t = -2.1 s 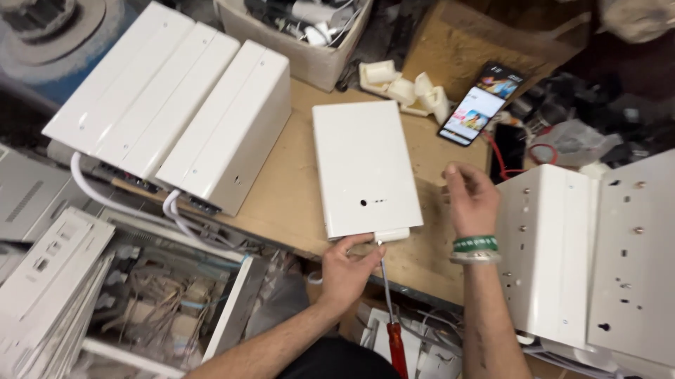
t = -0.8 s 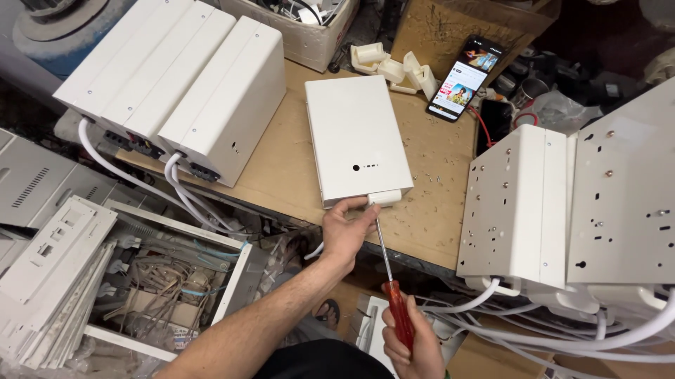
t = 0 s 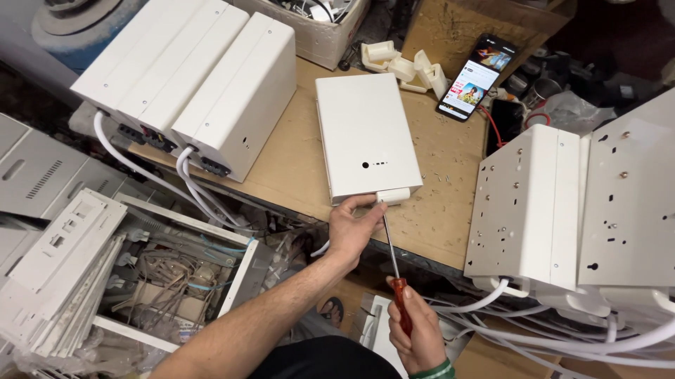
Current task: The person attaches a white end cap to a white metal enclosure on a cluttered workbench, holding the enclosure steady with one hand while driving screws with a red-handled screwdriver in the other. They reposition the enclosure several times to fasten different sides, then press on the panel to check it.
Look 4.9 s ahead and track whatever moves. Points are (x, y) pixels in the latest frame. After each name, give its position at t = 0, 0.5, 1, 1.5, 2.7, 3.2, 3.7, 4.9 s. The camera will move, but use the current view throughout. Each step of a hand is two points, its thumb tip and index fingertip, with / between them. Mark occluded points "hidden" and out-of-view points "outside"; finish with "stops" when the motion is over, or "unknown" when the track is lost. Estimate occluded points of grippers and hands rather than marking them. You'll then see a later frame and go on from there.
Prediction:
red-handled screwdriver: (398, 278) (404, 278) (397, 278) (398, 276) (402, 275) (406, 274) (403, 275) (400, 304)
left hand: (380, 206)/(375, 199) (382, 204)/(379, 201) (384, 206)/(379, 201) (381, 204)/(377, 201) (385, 204)/(381, 202) (384, 204)/(381, 201) (382, 203)/(380, 199) (375, 221)/(383, 221)
right hand: (408, 291)/(386, 283) (424, 290)/(405, 274) (412, 290)/(412, 271) (405, 290)/(412, 273) (406, 291)/(414, 274) (402, 289)/(403, 277) (411, 287)/(396, 278) (408, 324)/(399, 312)

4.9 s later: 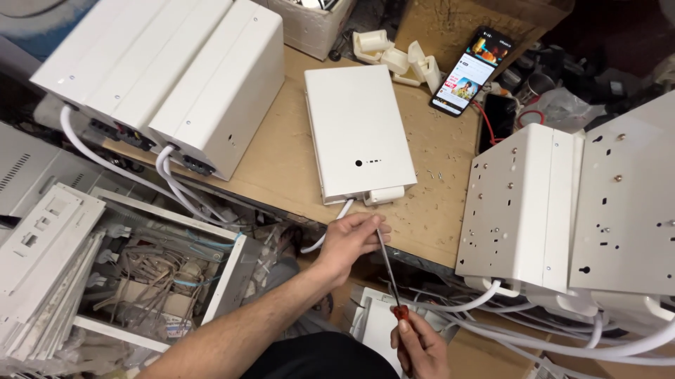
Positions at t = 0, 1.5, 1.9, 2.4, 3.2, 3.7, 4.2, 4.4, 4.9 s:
red-handled screwdriver: (398, 303) (463, 153) (375, 257) (383, 271) (361, 299) (373, 303) (369, 292) (362, 291) (325, 249)
left hand: (374, 219)/(383, 218) (301, 229)/(310, 230) (359, 243)/(372, 252) (340, 234)/(348, 236) (334, 207)/(341, 211) (344, 213)/(351, 220) (342, 201)/(348, 209) (337, 195)/(345, 202) (263, 176)/(275, 178)
right hand: (405, 322)/(395, 310) (443, 170)/(448, 170) (360, 256)/(369, 251) (356, 289)/(368, 275) (355, 319)/(368, 296) (365, 319)/(376, 299) (368, 325)/(377, 301) (379, 280)/(389, 260) (515, 74)/(518, 75)

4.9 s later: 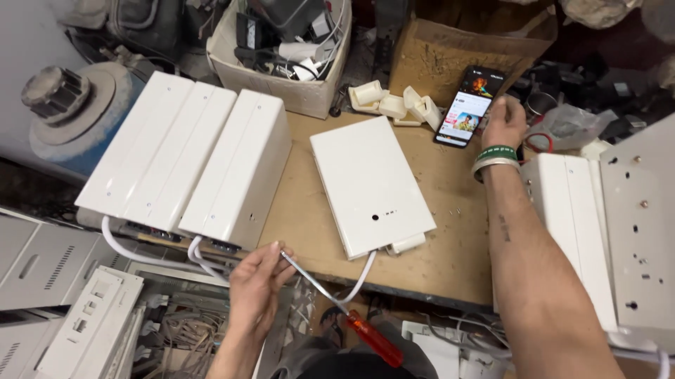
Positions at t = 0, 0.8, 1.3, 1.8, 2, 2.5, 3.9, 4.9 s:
red-handled screwdriver: (346, 312) (358, 291) (358, 301) (378, 332) (394, 347) (412, 373) (435, 342) (430, 342)
left hand: (273, 248)/(285, 246) (284, 235)/(294, 234) (288, 240)/(298, 241) (322, 248)/(332, 251) (338, 262)/(348, 264) (368, 281)/(380, 280) (389, 274)/(389, 260) (384, 212)/(375, 197)
right hand: (501, 98)/(504, 97) (491, 93)/(489, 92) (497, 113)/(499, 112) (386, 362)/(391, 331) (403, 373)/(412, 349) outside (437, 360)/(436, 349) (438, 357)/(435, 361)

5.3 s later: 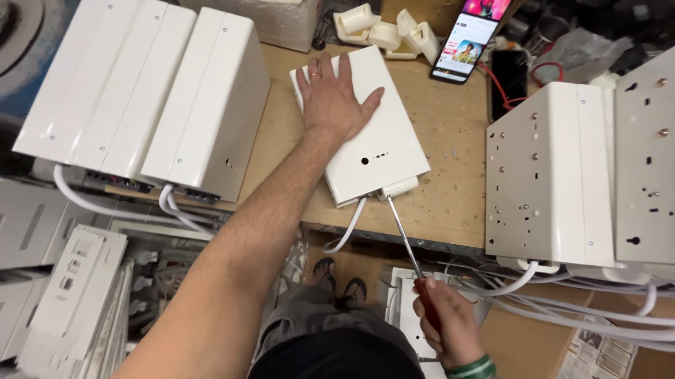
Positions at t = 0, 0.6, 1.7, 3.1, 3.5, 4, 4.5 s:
red-handled screwdriver: (419, 276) (416, 260) (413, 264) (414, 265) (412, 266) (413, 266) (418, 262)
right hand: (428, 284)/(417, 291) (419, 279)/(417, 279) (420, 274)/(414, 280) (430, 266)/(412, 282) (426, 268)/(410, 280) (419, 280)/(415, 279) (427, 272)/(419, 274)

